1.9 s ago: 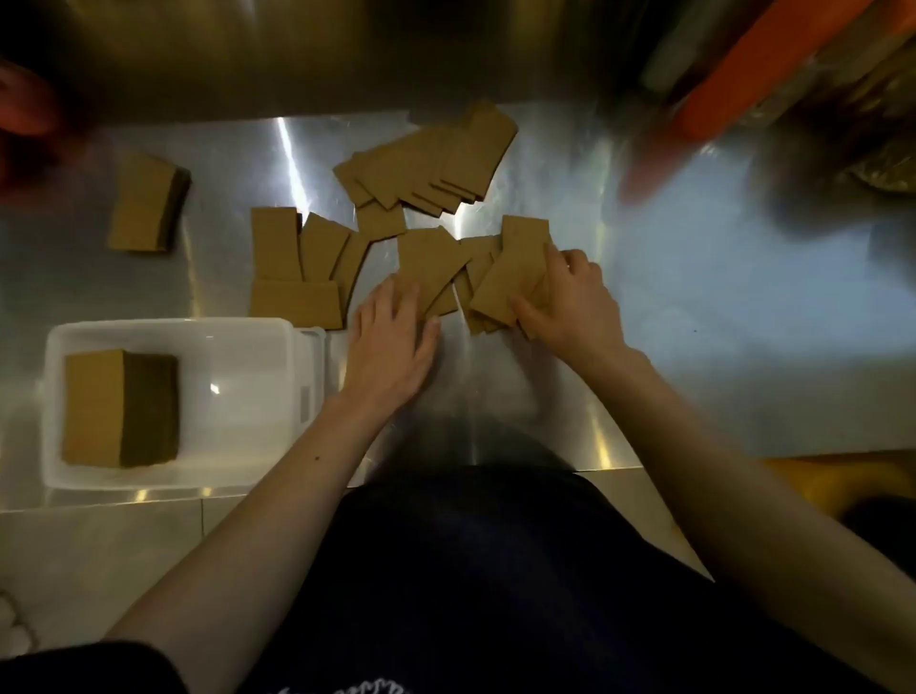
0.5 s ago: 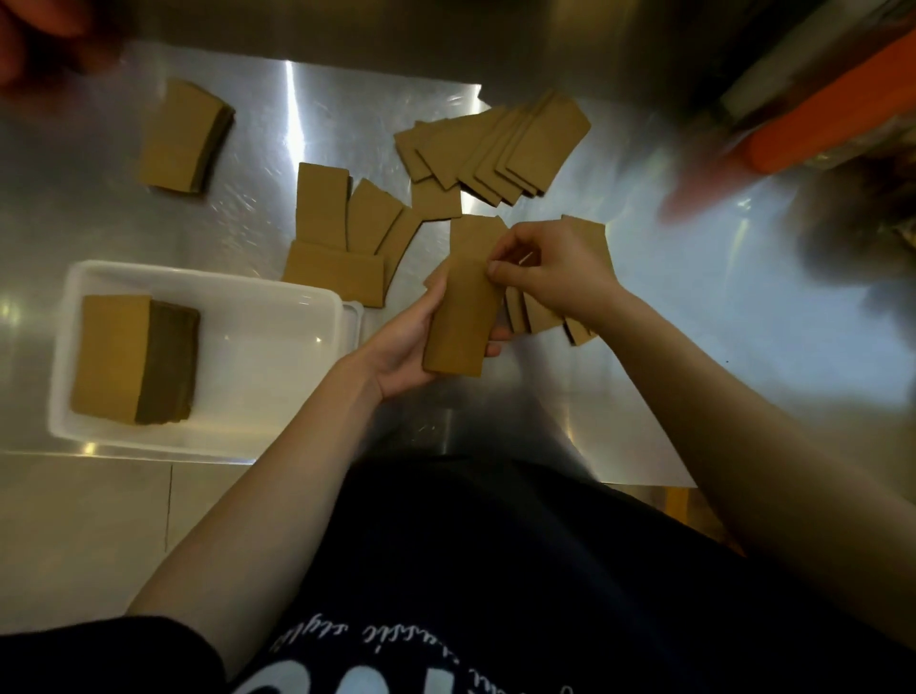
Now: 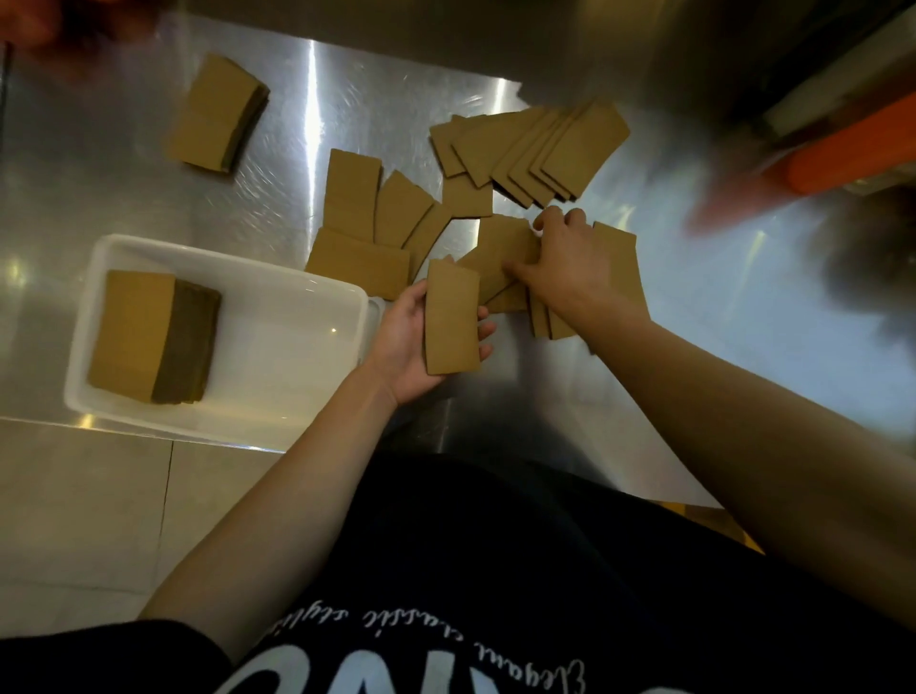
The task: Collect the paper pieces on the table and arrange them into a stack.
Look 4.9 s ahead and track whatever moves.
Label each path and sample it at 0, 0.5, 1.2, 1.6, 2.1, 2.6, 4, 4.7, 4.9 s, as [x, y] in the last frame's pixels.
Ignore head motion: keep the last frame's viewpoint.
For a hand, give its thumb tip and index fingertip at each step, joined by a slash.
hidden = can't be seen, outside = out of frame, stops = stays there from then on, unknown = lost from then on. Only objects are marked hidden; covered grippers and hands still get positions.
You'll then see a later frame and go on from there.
stack of brown paper sleeves: [452, 318] [436, 312] [469, 327] [454, 344] [450, 341] [449, 344] [481, 373] [540, 383] [514, 387]
brown paper sleeve: [497, 260] [505, 259] [471, 324] hidden hidden hidden hidden hidden hidden
bunch of brown paper sleeves: [618, 269] [618, 269] [618, 269] [618, 269] [618, 269] [614, 285] [680, 315] [568, 399] hidden
left hand: [432, 281]/[465, 276] [419, 271]/[456, 274] [450, 272]/[504, 286] [441, 279]/[472, 296] [439, 277]/[478, 289] [440, 279]/[479, 289] [470, 310]/[508, 311] [526, 309]/[589, 337] [516, 319]/[554, 331]
right hand: [508, 262]/[541, 228] [532, 234]/[538, 214] [479, 285]/[483, 270] [496, 260]/[511, 221] [498, 251]/[515, 216] [605, 278]/[614, 223] [675, 298]/[679, 259] [551, 365]/[556, 307] [538, 359]/[544, 309]

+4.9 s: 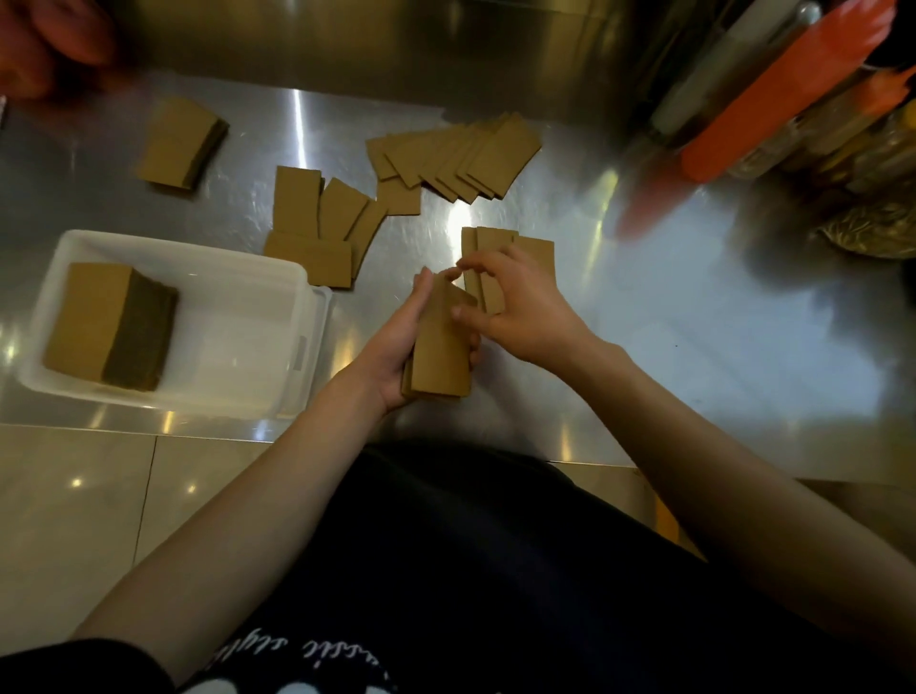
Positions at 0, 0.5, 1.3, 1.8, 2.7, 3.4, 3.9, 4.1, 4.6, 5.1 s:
stack of brown paper sleeves: [439, 339] [373, 350] [355, 357] [358, 357] [392, 345] [354, 342] [251, 298] [214, 303] [159, 268] [158, 251]
bunch of brown paper sleeves: [507, 260] [507, 260] [494, 277] [477, 266] [391, 316] [345, 337] hidden hidden hidden hidden
brown paper sleeve: [309, 260] [309, 260] [309, 260] [309, 260] [309, 260] [309, 260] [309, 260] [309, 260] [308, 254] [312, 221]
left hand: [431, 271]/[472, 287] [348, 273]/[383, 295] [327, 285]/[359, 300] [332, 286]/[364, 300] [347, 274]/[407, 296] [324, 255]/[379, 276] [163, 227]/[233, 228] [117, 229]/[184, 230] [72, 195]/[137, 197] [96, 175]/[153, 180]
right hand: [454, 304]/[457, 262] [528, 282]/[541, 229] [497, 284]/[523, 235] [471, 274]/[490, 219] [389, 300]/[388, 260] [337, 287]/[347, 241] [348, 229]/[344, 204] [323, 237]/[306, 207] [286, 260]/[260, 237] [286, 202]/[293, 175]

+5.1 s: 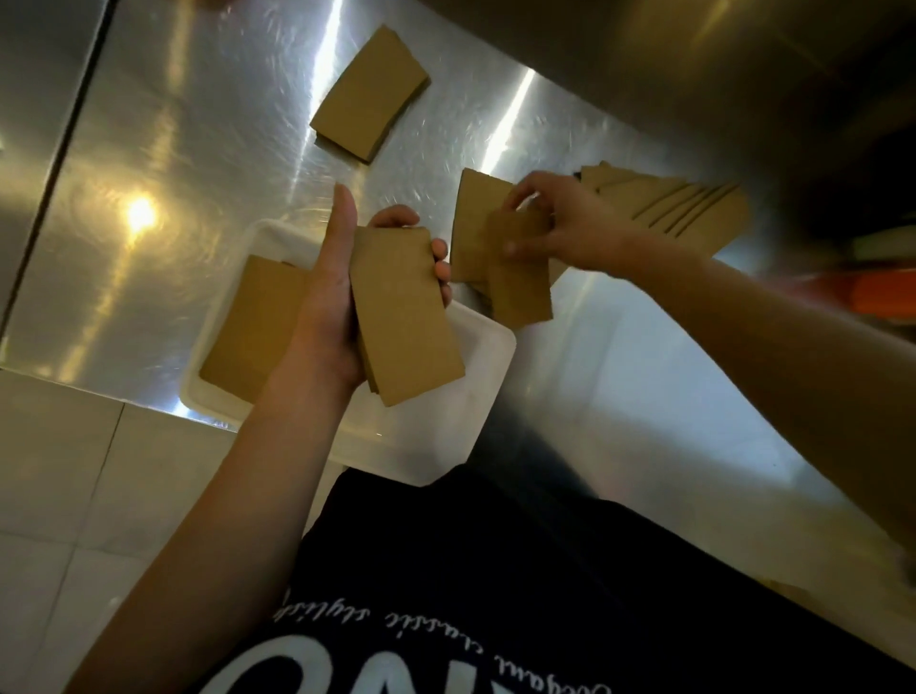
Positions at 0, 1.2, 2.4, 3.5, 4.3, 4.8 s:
stack of brown paper sleeves: [404, 313] [397, 299] [402, 306] [502, 363] [478, 346] [528, 382]
brown paper sleeve: [518, 266] [557, 273] [593, 287] [514, 357] hidden hidden
brown paper sleeve: [478, 222] [478, 222] [478, 222] hidden [529, 274] [564, 289]
left hand: [350, 191]/[424, 225] [345, 176]/[418, 211] [367, 182]/[427, 217] [530, 284]/[556, 300] [486, 250]/[517, 268] [536, 288]/[558, 297]
right hand: [502, 239]/[508, 198] [558, 250]/[580, 218] [605, 263]/[618, 242] [509, 315]/[521, 264] [508, 293]/[568, 253] [576, 287]/[590, 263]

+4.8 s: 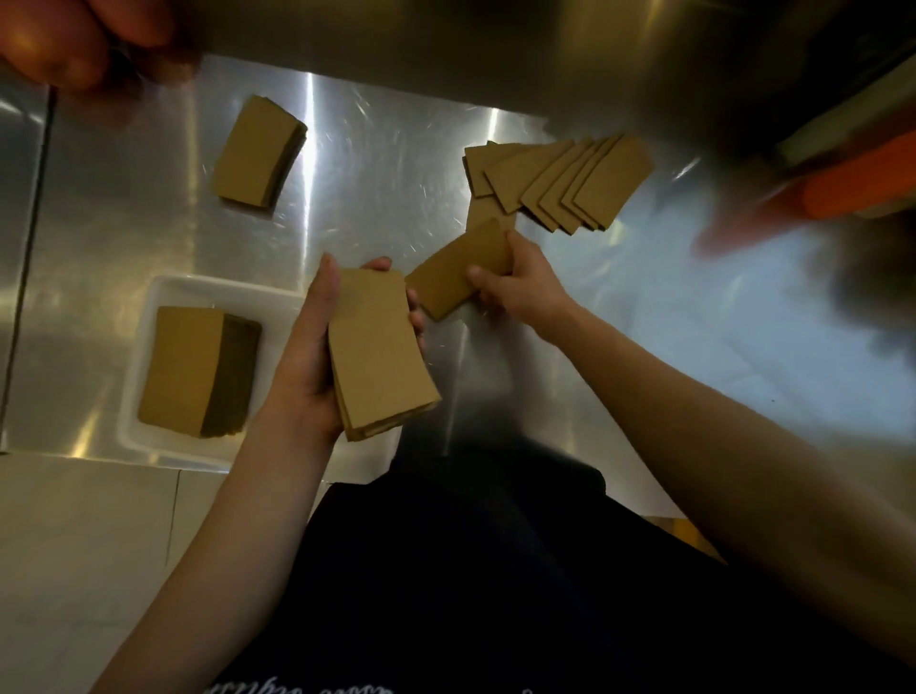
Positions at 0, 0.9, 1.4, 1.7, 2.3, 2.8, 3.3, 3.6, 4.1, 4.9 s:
stack of brown paper sleeves: [381, 351] [534, 321] [549, 331] [562, 338] [552, 356] [551, 390] [520, 394] [494, 405] [453, 432] [448, 396]
bunch of brown paper sleeves: [610, 182] [607, 195] [644, 171] [604, 192] [634, 205] [620, 306] [523, 371] hidden hidden hidden
left hand: [342, 260]/[396, 268] [506, 230]/[538, 242] [535, 244]/[545, 255] [548, 249]/[555, 259] [523, 271]/[549, 276] [518, 311]/[566, 315] [496, 332]/[547, 341] [474, 327]/[530, 348] [437, 328]/[482, 357] [443, 350]/[463, 313]
right hand: [471, 264]/[489, 240] [618, 196]/[647, 152] [663, 172]/[675, 152] [618, 192]/[638, 154] [665, 201]/[673, 172] [672, 296]/[643, 251] [541, 349]/[530, 296] [511, 365]/[505, 336] [439, 530]/[462, 410] [527, 315]/[542, 257]

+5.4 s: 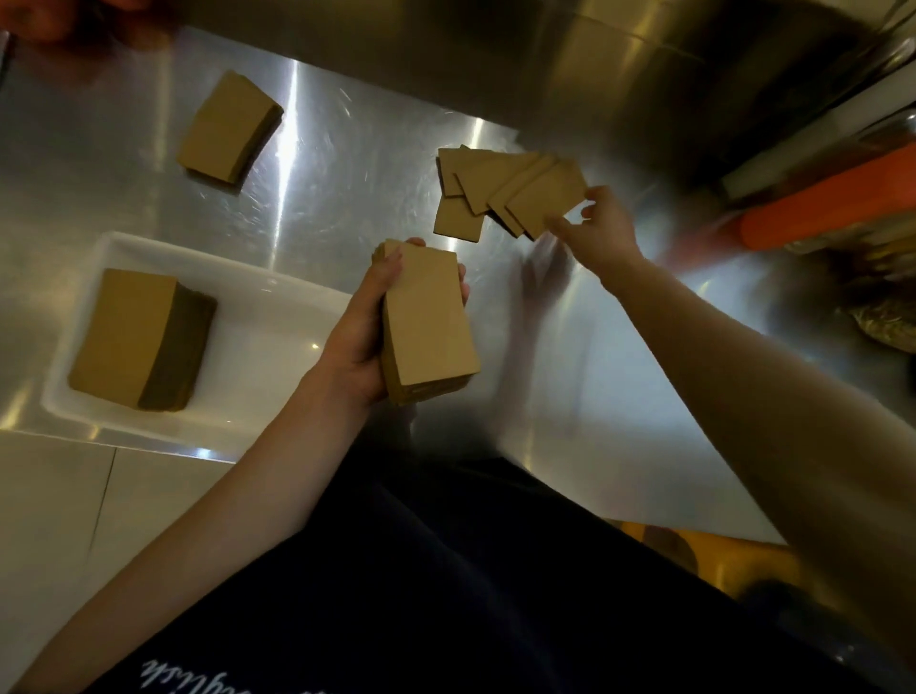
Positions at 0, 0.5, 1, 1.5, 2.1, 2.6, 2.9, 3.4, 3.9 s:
stack of brown paper sleeves: [426, 319] [438, 303] [425, 313] [423, 324] [419, 386] [423, 390] [423, 394] [414, 384] [409, 372]
bunch of brown paper sleeves: [538, 195] [553, 202] [522, 195] [546, 218] [437, 352] [429, 372] hidden hidden hidden
left hand: [414, 253]/[435, 247] [423, 242]/[437, 239] [408, 254]/[421, 246] [413, 259]/[428, 257] [418, 324]/[469, 319] [405, 325]/[467, 330] [397, 309]/[458, 323] [402, 295]/[456, 322] [412, 343]/[451, 319]
right hand: [543, 212]/[583, 192] [547, 204]/[596, 173] [515, 201]/[557, 166] [573, 210]/[576, 183] [462, 325]/[448, 260] [443, 340]/[415, 329] [397, 448]/[409, 342] [403, 467]/[431, 381] [408, 466]/[434, 370]

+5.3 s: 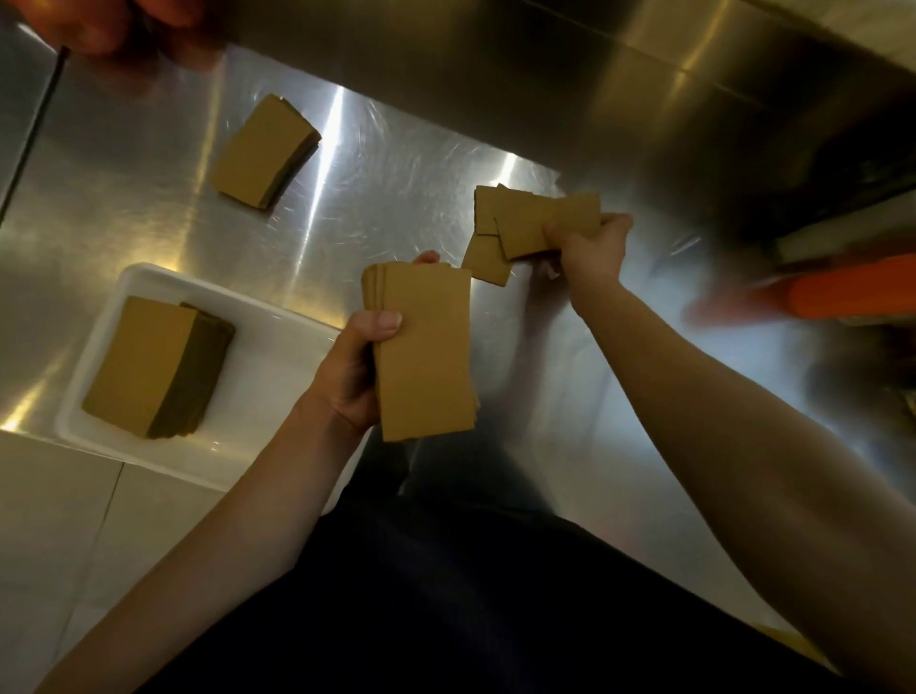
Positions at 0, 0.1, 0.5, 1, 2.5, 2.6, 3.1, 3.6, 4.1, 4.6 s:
stack of brown paper sleeves: [422, 349] [423, 351] [422, 362] [415, 366] [373, 397] [378, 416] [370, 473] [445, 484] [445, 423] [317, 305]
bunch of brown paper sleeves: [545, 223] [568, 223] [521, 219] [553, 213] [564, 338] [520, 401] [412, 496] [475, 503] hidden hidden
left hand: [413, 323]/[447, 270] [415, 325]/[449, 273] [413, 339]/[445, 282] [406, 343]/[442, 282] [354, 402]/[403, 312] [358, 417]/[406, 323] [374, 497]/[425, 407] [455, 466]/[472, 421] [450, 389]/[425, 355] [282, 264]/[264, 236]
right hand: [552, 230]/[597, 223] [571, 229]/[601, 230] [513, 215]/[566, 216] [561, 224]/[581, 233] [590, 338]/[595, 272] [558, 391]/[555, 308] [428, 470]/[441, 390] [479, 486]/[477, 440] [484, 418]/[474, 387] [344, 297]/[357, 258]

